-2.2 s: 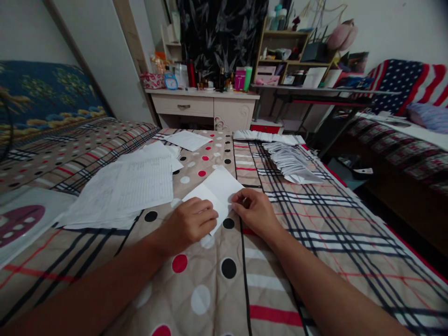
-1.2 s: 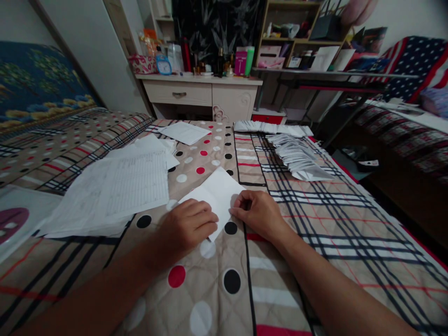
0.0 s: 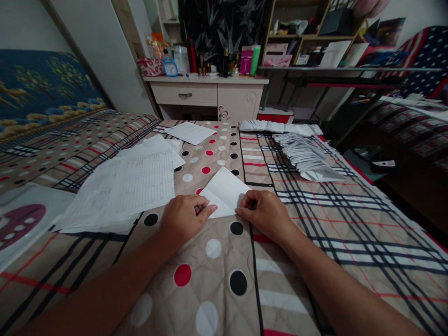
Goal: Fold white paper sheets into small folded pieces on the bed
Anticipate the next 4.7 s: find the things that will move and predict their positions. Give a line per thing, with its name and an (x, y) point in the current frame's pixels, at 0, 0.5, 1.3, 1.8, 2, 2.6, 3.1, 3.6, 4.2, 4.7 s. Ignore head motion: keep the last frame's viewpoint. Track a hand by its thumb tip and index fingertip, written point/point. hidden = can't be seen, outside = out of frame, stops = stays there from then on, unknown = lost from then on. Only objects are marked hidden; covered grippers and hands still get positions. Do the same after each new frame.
left hand: (215, 206)/(202, 217) (215, 203)/(209, 209) (216, 203)/(207, 209) (220, 206)/(217, 206) (225, 206)/(217, 205) (201, 213)/(213, 205) (217, 230)/(228, 212) (208, 221)/(218, 210) (212, 218)/(223, 213) (207, 207)/(222, 206)
right hand: (239, 210)/(242, 211) (240, 209)/(242, 211) (239, 209)/(242, 211) (239, 209)/(243, 211) (237, 207)/(242, 209) (235, 212)/(242, 210) (236, 211)/(243, 210) (243, 191)/(252, 178) (252, 204)/(243, 199) (250, 204)/(238, 204)

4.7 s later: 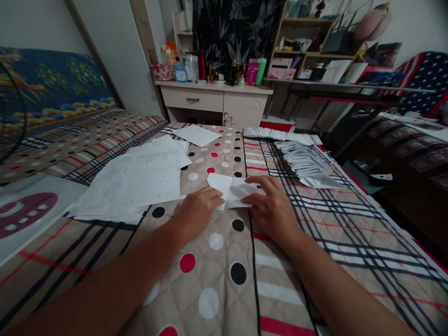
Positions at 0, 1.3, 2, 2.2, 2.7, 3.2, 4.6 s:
folded white paper sheet: (230, 191) (225, 190) stops
left hand: (211, 205)/(225, 205) (220, 210)/(229, 208) (220, 209)/(226, 210) (220, 209)/(226, 210) (221, 210)/(227, 208) (220, 211)/(226, 211) (224, 207)/(224, 205)
right hand: (252, 204)/(241, 204) (235, 192)/(239, 194) (236, 191)/(239, 193) (235, 191)/(239, 192) (235, 191)/(239, 192) (228, 188)/(237, 189) (229, 190)/(236, 191)

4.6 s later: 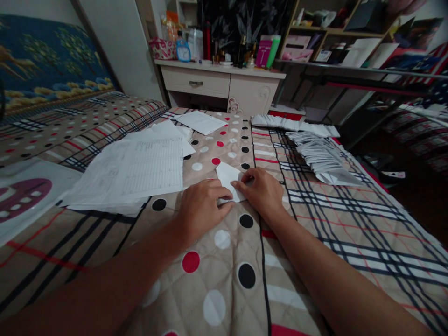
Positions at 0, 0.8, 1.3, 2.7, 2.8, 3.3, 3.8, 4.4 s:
folded white paper sheet: (230, 180) (236, 183) (235, 182) (239, 184) (240, 184) (235, 179) (230, 168) (232, 180)
left hand: (231, 202)/(231, 200) (228, 203)/(234, 204) (225, 199)/(233, 199) (225, 203)/(233, 204) (226, 203)/(233, 204) (228, 195)/(232, 196) (237, 197)/(231, 193) (231, 195)/(222, 202)
right hand: (236, 182)/(244, 184) (250, 178)/(252, 179) (240, 199)/(244, 197) (270, 185)/(269, 183) (266, 179)/(264, 185) (239, 195)/(240, 200) (236, 188)/(238, 196) (231, 196)/(232, 192)

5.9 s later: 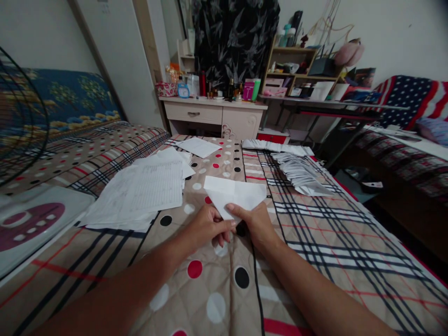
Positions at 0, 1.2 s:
folded white paper sheet: (234, 195) (227, 205)
left hand: (240, 222)/(234, 233) (222, 207)/(224, 186)

